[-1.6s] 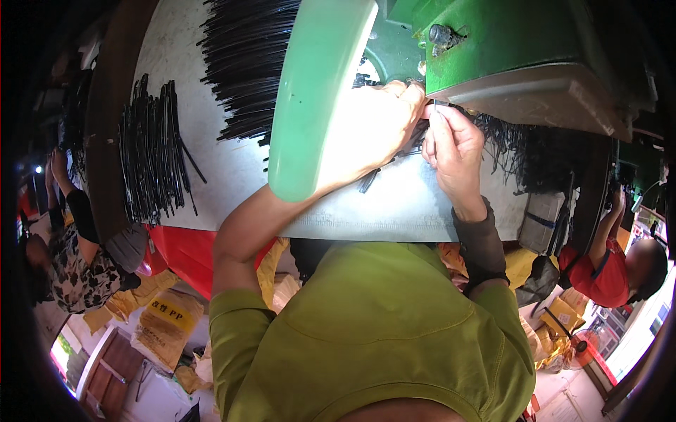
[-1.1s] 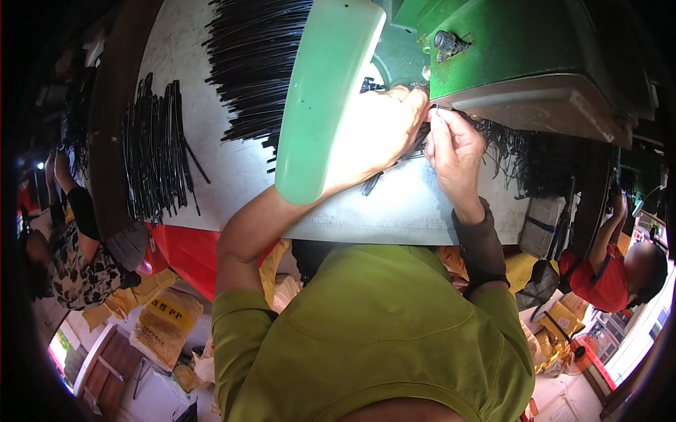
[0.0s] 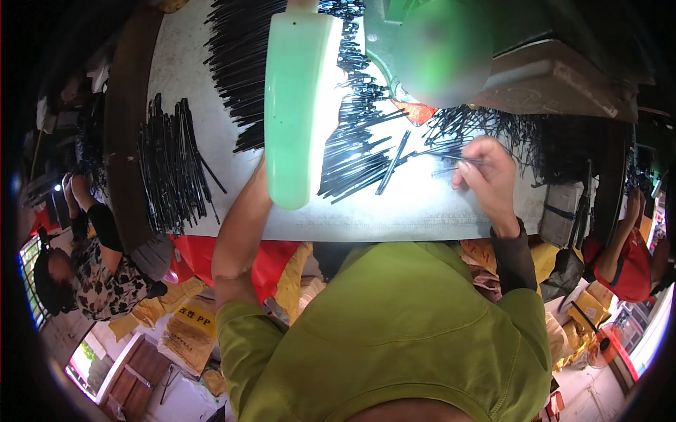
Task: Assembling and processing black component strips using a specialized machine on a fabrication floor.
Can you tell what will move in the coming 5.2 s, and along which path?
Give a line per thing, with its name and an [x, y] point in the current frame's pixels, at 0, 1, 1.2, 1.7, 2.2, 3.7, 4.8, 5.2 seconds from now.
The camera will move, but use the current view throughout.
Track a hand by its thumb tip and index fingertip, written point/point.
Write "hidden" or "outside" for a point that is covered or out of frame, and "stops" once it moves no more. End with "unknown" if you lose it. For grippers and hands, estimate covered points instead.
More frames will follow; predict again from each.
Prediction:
black folding rib assembly: hidden [408, 99] hidden hidden hidden [379, 123] [385, 112] [445, 149]
short black strip: [456, 158] [435, 134] [438, 137] [445, 133] [446, 132] [431, 121] hidden hidden
left hand: [343, 88]/[345, 76] [399, 107]/[405, 98] [400, 110]/[410, 102] [405, 109]/[413, 99] [406, 111]/[412, 102] [306, 118]/[322, 122] [393, 84]/[384, 78] [404, 111]/[412, 107]
right hand: [457, 167]/[460, 162] [420, 127]/[419, 122] [426, 128]/[424, 122] [434, 123]/[430, 118] [436, 120]/[431, 117] [465, 112]/[441, 113] [484, 119]/[458, 112] [568, 146]/[568, 135]

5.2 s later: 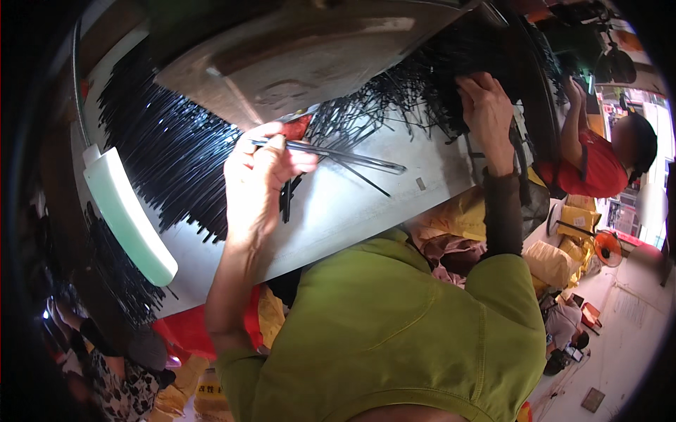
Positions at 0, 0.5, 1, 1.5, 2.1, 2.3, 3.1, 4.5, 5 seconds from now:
black folding rib assembly: [327, 154] [292, 180] [288, 181] [291, 185] [296, 179] [298, 179] [279, 183] [279, 162] [280, 208]
thin black rod with plastic tip: hidden hidden [352, 169] [346, 173] [323, 188] [324, 195] [338, 198] [335, 192] [337, 190]
left hand: [273, 137]/[283, 128] [286, 137]/[292, 138] [291, 130]/[293, 122] [292, 128]/[291, 111] [300, 128]/[292, 118] [306, 127]/[296, 115] [275, 130]/[270, 115] [285, 154]/[284, 129] [280, 156]/[276, 130]
right hand: [471, 90]/[466, 80] [334, 132]/[320, 122] [311, 116]/[307, 125] [310, 115]/[305, 125] [306, 145]/[310, 178] [306, 156]/[309, 190] [315, 153]/[318, 194] [312, 135]/[301, 150] [308, 133]/[298, 146]

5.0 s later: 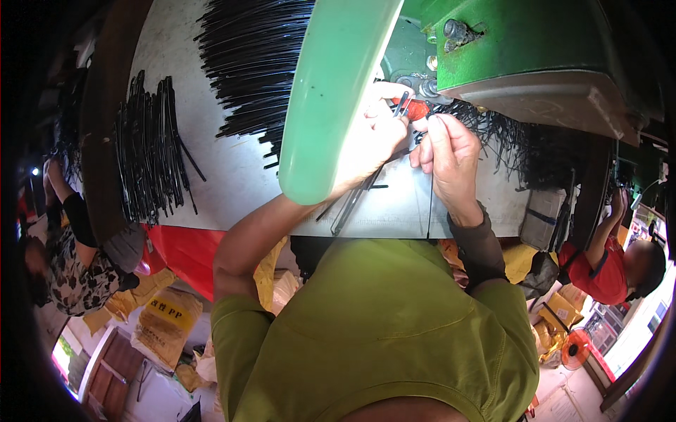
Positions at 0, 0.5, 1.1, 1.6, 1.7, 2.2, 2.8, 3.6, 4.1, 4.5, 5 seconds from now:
black folding rib assembly: [370, 174] [371, 174] [368, 175] [416, 176] [364, 210] [363, 183] [363, 190] [361, 186] [380, 104] [375, 104] [364, 126]
thin black rod with plastic tip: [432, 185] [431, 182] [426, 181] [432, 212] [430, 188] [426, 188] [419, 172] [428, 177] [428, 178] [427, 178] [444, 181]
left hand: [397, 126]/[403, 101] [398, 121]/[402, 95] [396, 121]/[402, 102] [427, 171]/[434, 158] [406, 148]/[408, 135] [387, 108]/[395, 107] [373, 112]/[383, 117] [390, 124]/[393, 124] [389, 117]/[387, 122] [386, 120]/[386, 118] [372, 135]/[377, 126]
right hand: [432, 120]/[415, 127] [425, 117]/[413, 125] [419, 118]/[408, 127] [416, 120]/[407, 125] [419, 119]/[407, 126] [412, 123]/[402, 125] [404, 134]/[406, 128] [412, 132]/[412, 132] [415, 130]/[418, 126] [413, 132]/[412, 131] [413, 135]/[409, 162]

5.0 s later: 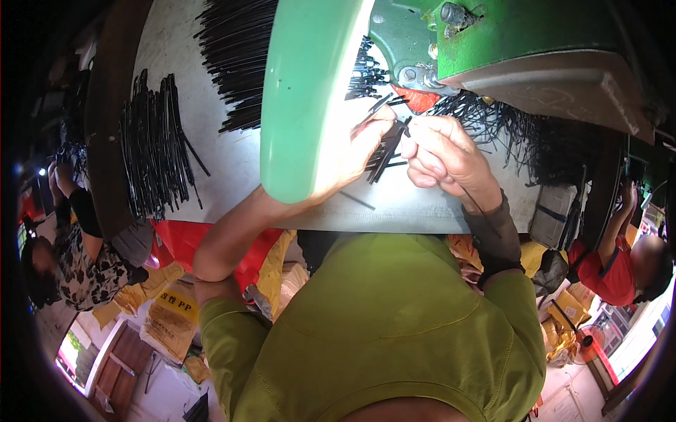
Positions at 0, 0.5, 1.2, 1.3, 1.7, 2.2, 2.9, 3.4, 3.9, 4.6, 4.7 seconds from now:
black folding rib assembly: [364, 118] [323, 118] [265, 121] [232, 136] [232, 136] [232, 136] [226, 171] [285, 211] [302, 209] [297, 219] [290, 197]
thin black rod with plastic tip: [449, 174] [451, 189] [399, 177] [393, 178] [402, 145] [384, 176] [391, 161] [376, 233] [381, 230] [398, 192] [397, 183]
left hand: [373, 127]/[378, 118] [353, 165]/[369, 155] [352, 151]/[355, 152] [350, 138]/[353, 142] [334, 92]/[336, 94] [173, 108]/[184, 128] [316, 136]/[302, 108] [307, 206]/[287, 209] [314, 202]/[307, 202] [327, 201]/[330, 197] [318, 180]/[322, 175]
right hand: [416, 126]/[412, 155] [399, 154]/[401, 181] [386, 177]/[380, 187] [384, 174]/[376, 182] [397, 138]/[386, 153] [381, 165]/[376, 173] [390, 163]/[385, 171] [369, 239]/[371, 235] [381, 235]/[382, 230] [397, 190]/[392, 193] [394, 181]/[388, 186]

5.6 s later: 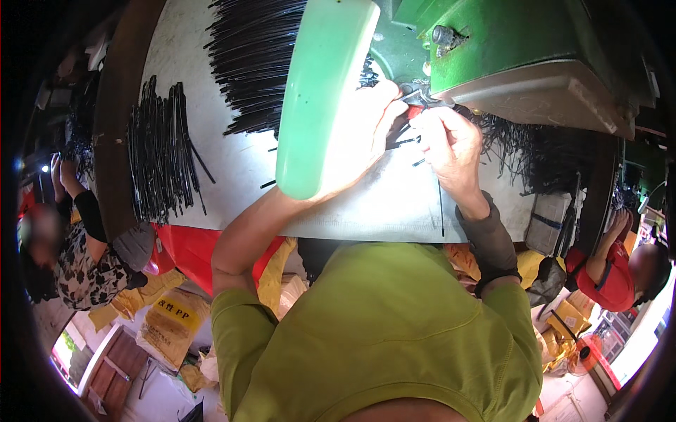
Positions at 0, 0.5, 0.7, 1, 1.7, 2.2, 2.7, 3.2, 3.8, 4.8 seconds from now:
black folding rib assembly: [391, 121] [371, 155] [372, 156] [380, 160] [391, 168] [396, 169] [396, 168] [399, 166] [400, 166] [409, 169]
thin black rod with plastic tip: [438, 179] [441, 172] [439, 172] [446, 173] [448, 174] [453, 174] [454, 172] [424, 182] [427, 191] [428, 190]
left hand: [389, 105]/[386, 101] [397, 99]/[410, 104] [403, 100]/[409, 102] [416, 106]/[416, 107] [420, 113]/[424, 101] [431, 111]/[432, 95] [426, 111]/[434, 100] [429, 114]/[425, 100] [432, 116]/[422, 107] [435, 102]/[435, 95]
right hand: [424, 120]/[414, 123] [431, 113]/[417, 116] [431, 111]/[417, 117] [436, 110]/[424, 119] [439, 109]/[426, 119] [443, 107]/[432, 120] [447, 105]/[436, 115] [428, 141]/[417, 166] [428, 143]/[416, 172] [445, 126]/[425, 154]

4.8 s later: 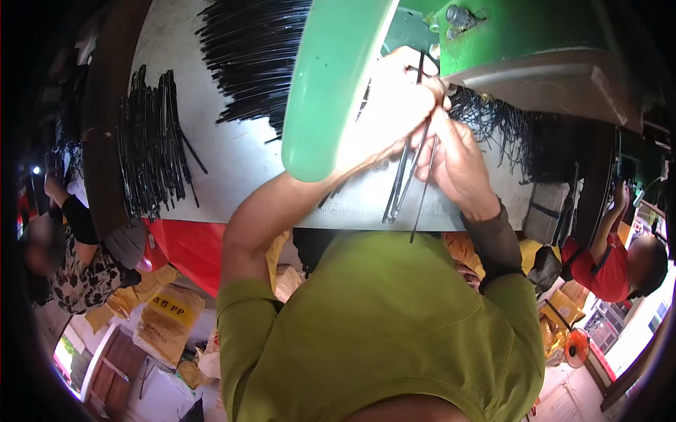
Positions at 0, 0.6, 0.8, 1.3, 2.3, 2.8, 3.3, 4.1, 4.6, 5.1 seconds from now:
black folding rib assembly: [406, 158] [347, 161] hidden hidden hidden hidden hidden hidden hidden hidden
long black rib strip: hidden hidden hidden hidden [377, 101] [379, 100] [401, 85] [407, 90] [408, 101] [410, 185]
short black wire link: hidden hidden hidden [431, 109] [411, 100] [411, 99] [435, 85] [442, 84] [439, 126] [435, 165]
left hand: [431, 87]/[431, 80] [338, 184]/[330, 169] [321, 157]/[330, 145] [303, 167]/[316, 158] [340, 113]/[352, 106] [343, 111]/[352, 109] [379, 86]/[387, 81] [390, 95]/[396, 93] [387, 115]/[392, 107] [410, 190]/[415, 166]
right hand: [443, 112]/[421, 142] [434, 151]/[435, 147] [430, 141]/[433, 136] [435, 120]/[429, 107] [415, 114]/[407, 105] [412, 112]/[405, 106] [437, 92]/[423, 92] [442, 93]/[428, 95] [442, 96]/[428, 105] [450, 149]/[449, 139]

